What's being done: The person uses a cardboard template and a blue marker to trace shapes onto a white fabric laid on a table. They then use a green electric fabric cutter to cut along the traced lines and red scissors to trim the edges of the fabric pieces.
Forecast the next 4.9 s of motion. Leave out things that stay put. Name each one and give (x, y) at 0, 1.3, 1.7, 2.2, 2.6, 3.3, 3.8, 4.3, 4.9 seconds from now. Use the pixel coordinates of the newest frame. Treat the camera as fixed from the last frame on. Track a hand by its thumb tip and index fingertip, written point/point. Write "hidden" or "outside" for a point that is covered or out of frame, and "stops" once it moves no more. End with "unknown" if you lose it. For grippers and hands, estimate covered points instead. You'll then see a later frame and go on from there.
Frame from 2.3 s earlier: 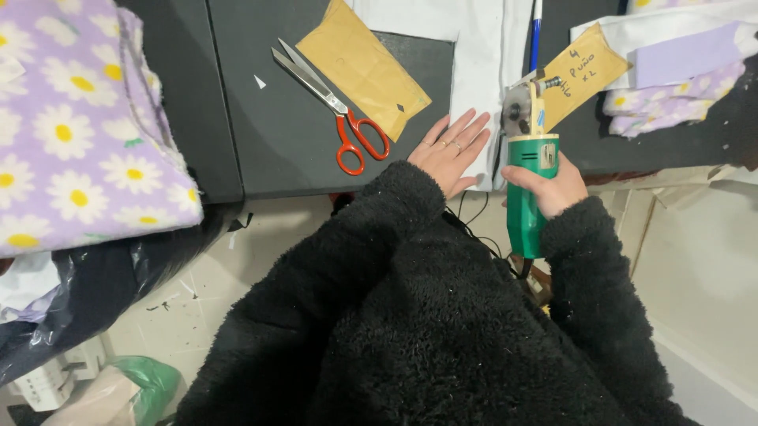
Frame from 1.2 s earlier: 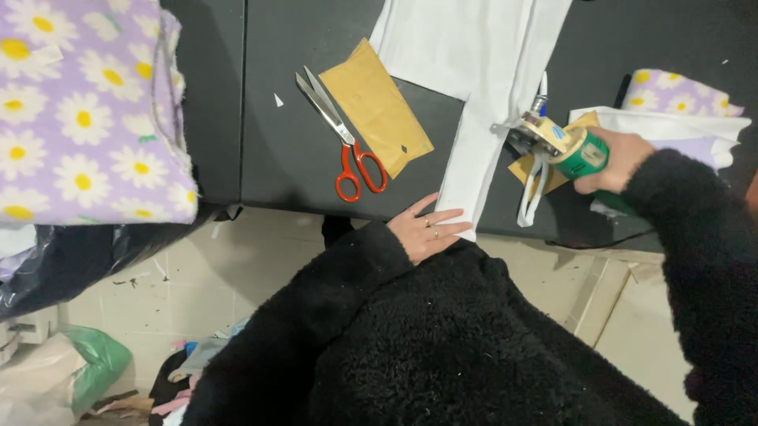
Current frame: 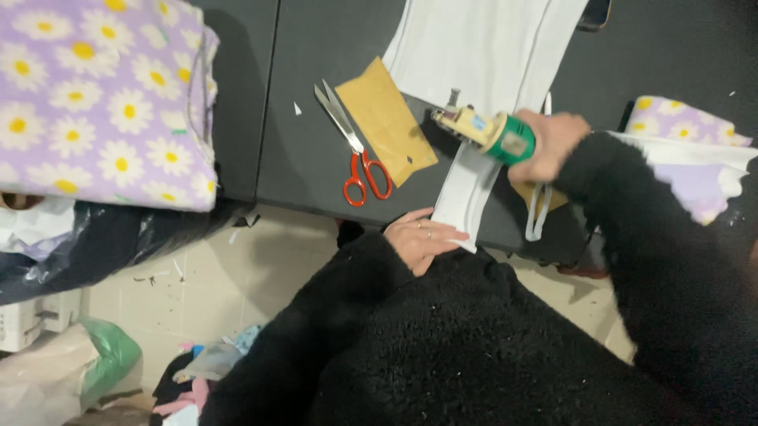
green electric fabric cutter: (507, 140) (696, 226) (691, 250) stops
red-handled scissors: (356, 147) (356, 147) (356, 147) (367, 155) (398, 168) (483, 237) (466, 226) (458, 214) (531, 144)
small white fabric piece: (462, 199) (489, 184) (491, 156) (308, 140) (293, 152) (397, 167) (407, 187) (416, 188) (407, 31)
left hand: (430, 249)/(448, 249) (503, 215)/(502, 214) (455, 161)/(456, 114) (303, 140)/(296, 119) (300, 148)/(295, 109) (390, 166)/(399, 137) (404, 189)/(417, 168) (416, 194)/(426, 182) (409, 26)/(413, 16)
right hand: (519, 181)/(518, 131) (695, 238)/outside (556, 169)/(555, 163) (372, 178)/(379, 141) (412, 197)/(404, 173) (527, 288)/(465, 262) (478, 271)/(458, 248) (473, 259)/(450, 244) (523, 196)/(502, 172)

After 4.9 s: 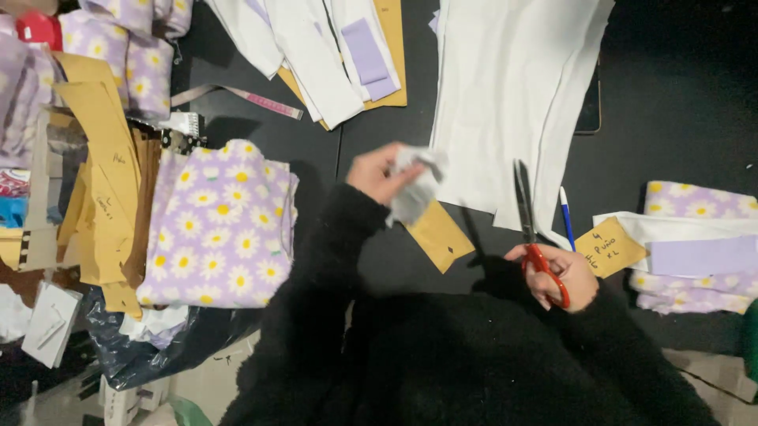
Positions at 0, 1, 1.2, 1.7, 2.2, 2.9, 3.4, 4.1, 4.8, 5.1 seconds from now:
red-handled scissors: (531, 243) (600, 212) stops
blue and white pen: (566, 218) (566, 218) (560, 215) (544, 208) (550, 216) (606, 280) (655, 305) (473, 261) (459, 253) (485, 255)
plain cardboard template: (436, 232) (464, 244) (512, 211) (631, 175) stops
cardboard template with handwriting: (608, 247) (608, 247) (608, 247) (608, 247) (608, 247) (608, 247) (604, 292) (437, 253) stops
large white fabric: (512, 106) (512, 106) (512, 106) (485, 122) (486, 125) (484, 183) (481, 211) stops
small white fabric piece: (416, 181) (409, 41) (409, 41) (409, 41) (409, 41) (409, 41) hidden hidden hidden hidden
left hand: (420, 171)/(422, 162) (453, 220)/(446, 204) (461, 185)/(454, 165) (438, 163)/(413, 127) (430, 152)/(412, 140) (411, 252)/(407, 246) (395, 272)/(404, 266) (402, 276)/(396, 262) (415, 260)/(421, 248) (429, 272)/(436, 235)
right hand: (530, 286)/(511, 265) (491, 243)/(494, 218) (515, 208)/(530, 194) (537, 220)/(558, 215) (534, 219)/(558, 221) (585, 280)/(597, 277) (615, 307)/(636, 311) (448, 262)/(457, 262) (441, 258)/(449, 256) (470, 248)/(469, 248)

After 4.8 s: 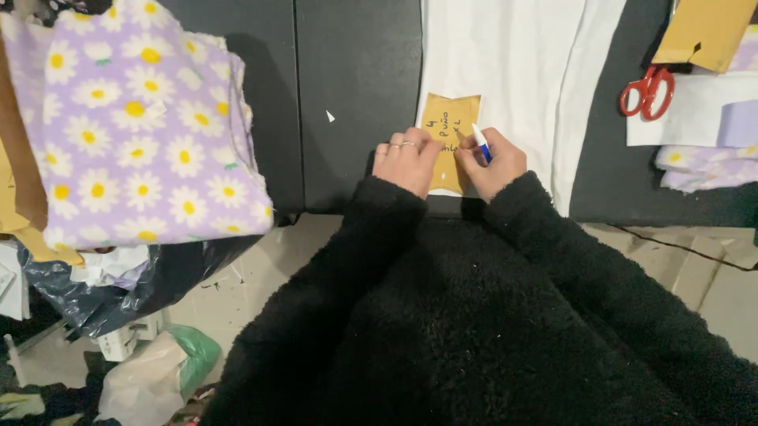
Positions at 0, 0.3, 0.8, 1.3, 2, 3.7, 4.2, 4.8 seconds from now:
green electric fabric cutter: outside outside outside outside outside outside outside (733, 309)
blue and white pen: (482, 144) (521, 143) (499, 143) (486, 205) (453, 137) (596, 110) (607, 103) (607, 103)
cardboard template with handwriting: (449, 141) (448, 144) (448, 141) (445, 143) (437, 145) (447, 146) (311, 117) (303, 127)
left hand: (427, 159)/(434, 143) (443, 171)/(452, 124) (453, 152)/(468, 111) (448, 167)/(469, 115) (449, 202)/(446, 182) (441, 138)/(423, 91) (307, 113)/(259, 64) (401, 180)/(399, 129)
right hand: (459, 153)/(469, 149) (502, 135)/(498, 136) (493, 148)/(495, 128) (477, 211)/(477, 192) (439, 148)/(442, 148) (581, 122)/(607, 129) unknown

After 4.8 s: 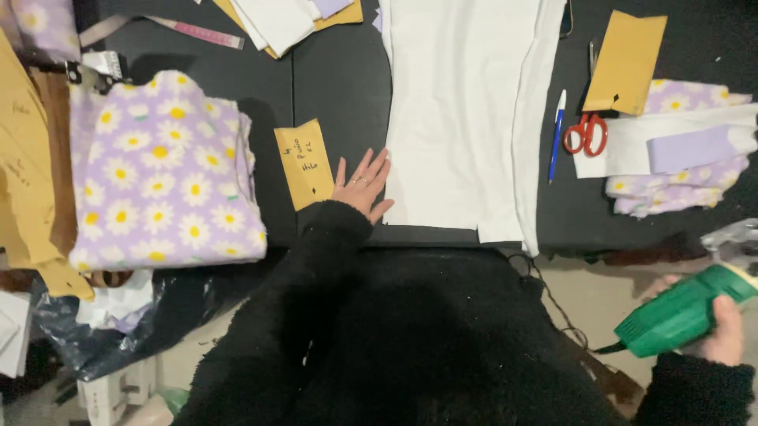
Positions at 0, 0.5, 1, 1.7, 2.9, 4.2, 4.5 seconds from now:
green electric fabric cutter: (696, 305) (393, 289) (368, 275) (350, 246) (349, 232) (413, 260) (410, 242)
left hand: (390, 204)/(386, 161) (379, 217)/(374, 166) (380, 218)/(371, 166) (380, 221)/(371, 168) (375, 223)/(369, 169) (397, 243)/(410, 219) (396, 242)/(408, 218)
right hand: (722, 295)/(691, 279) (406, 301)/(423, 283) (400, 273)/(409, 268) (396, 240)/(405, 237) (391, 241)/(406, 234) (432, 271)/(445, 266) (435, 252)/(446, 249)

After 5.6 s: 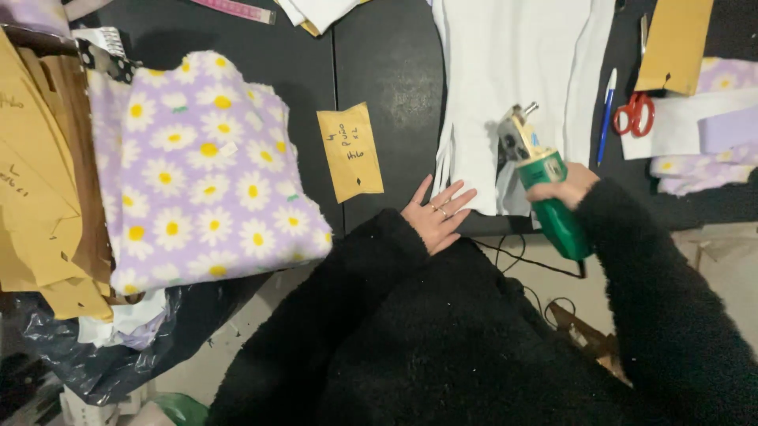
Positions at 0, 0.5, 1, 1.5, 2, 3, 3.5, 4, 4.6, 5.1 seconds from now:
green electric fabric cutter: (544, 180) (577, 118) (555, 109) (499, 105) (527, 149) outside outside outside outside outside
large white fabric: (521, 89) (521, 89) (521, 89) (521, 89) (521, 89) (521, 89) (521, 89) (521, 89) (524, 75) (510, 104)
small white fabric piece: hidden hidden hidden (475, 168) (467, 196) (729, 119) stops
thin white fabric strip: hidden hidden hidden (441, 160) (441, 160) (441, 160) (443, 170) (176, 322) hidden hidden
thin white fabric strip: hidden hidden hidden hidden hidden hidden hidden hidden (573, 220) (550, 221)
left hand: (454, 236)/(464, 210) (460, 232)/(466, 210) (458, 231)/(465, 210) (455, 231)/(463, 207) (449, 238)/(461, 231) (645, 232)/(671, 223) (439, 185)/(425, 176) (237, 318)/(227, 315) (532, 172)/(508, 151) (536, 229)/(522, 207)
right hand: (529, 199)/(535, 185) (583, 153)/(561, 126) (569, 143)/(545, 117) (517, 136)/(499, 107) (513, 180)/(511, 137) (727, 262)/(747, 264) unknown

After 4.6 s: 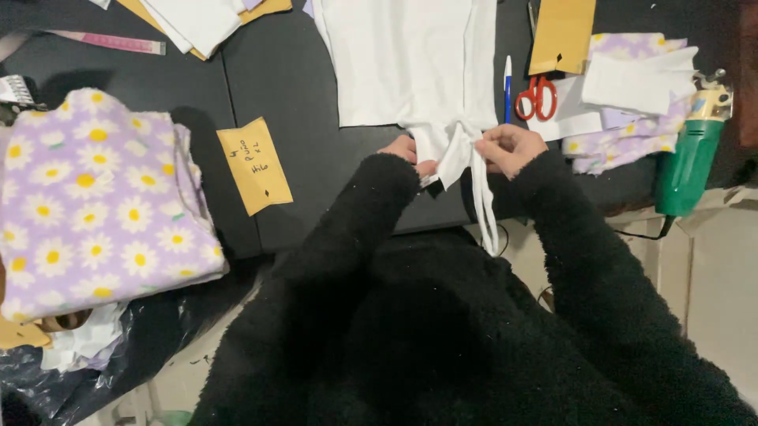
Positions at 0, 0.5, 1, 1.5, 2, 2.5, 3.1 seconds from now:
green electric fabric cutter: (694, 148) (686, 137) (603, 202) (518, 269) (476, 251) (463, 246) (518, 217)
large white fabric: (415, 73) (409, 103) (430, 116) (400, 160) (350, 212) (243, 297) (243, 297)
thin white fabric strip: (483, 207) (449, 212) (458, 229) (429, 250) (428, 249) (413, 253) outside
left hand: (430, 166)/(410, 149) (436, 222)/(420, 202) (454, 267)/(423, 243) (429, 276)/(435, 276) (422, 278)/(435, 279) (402, 278)/(411, 277) (174, 355)/(133, 372)
right hand: (484, 144)/(485, 144) (654, 164)/(704, 146) unknown

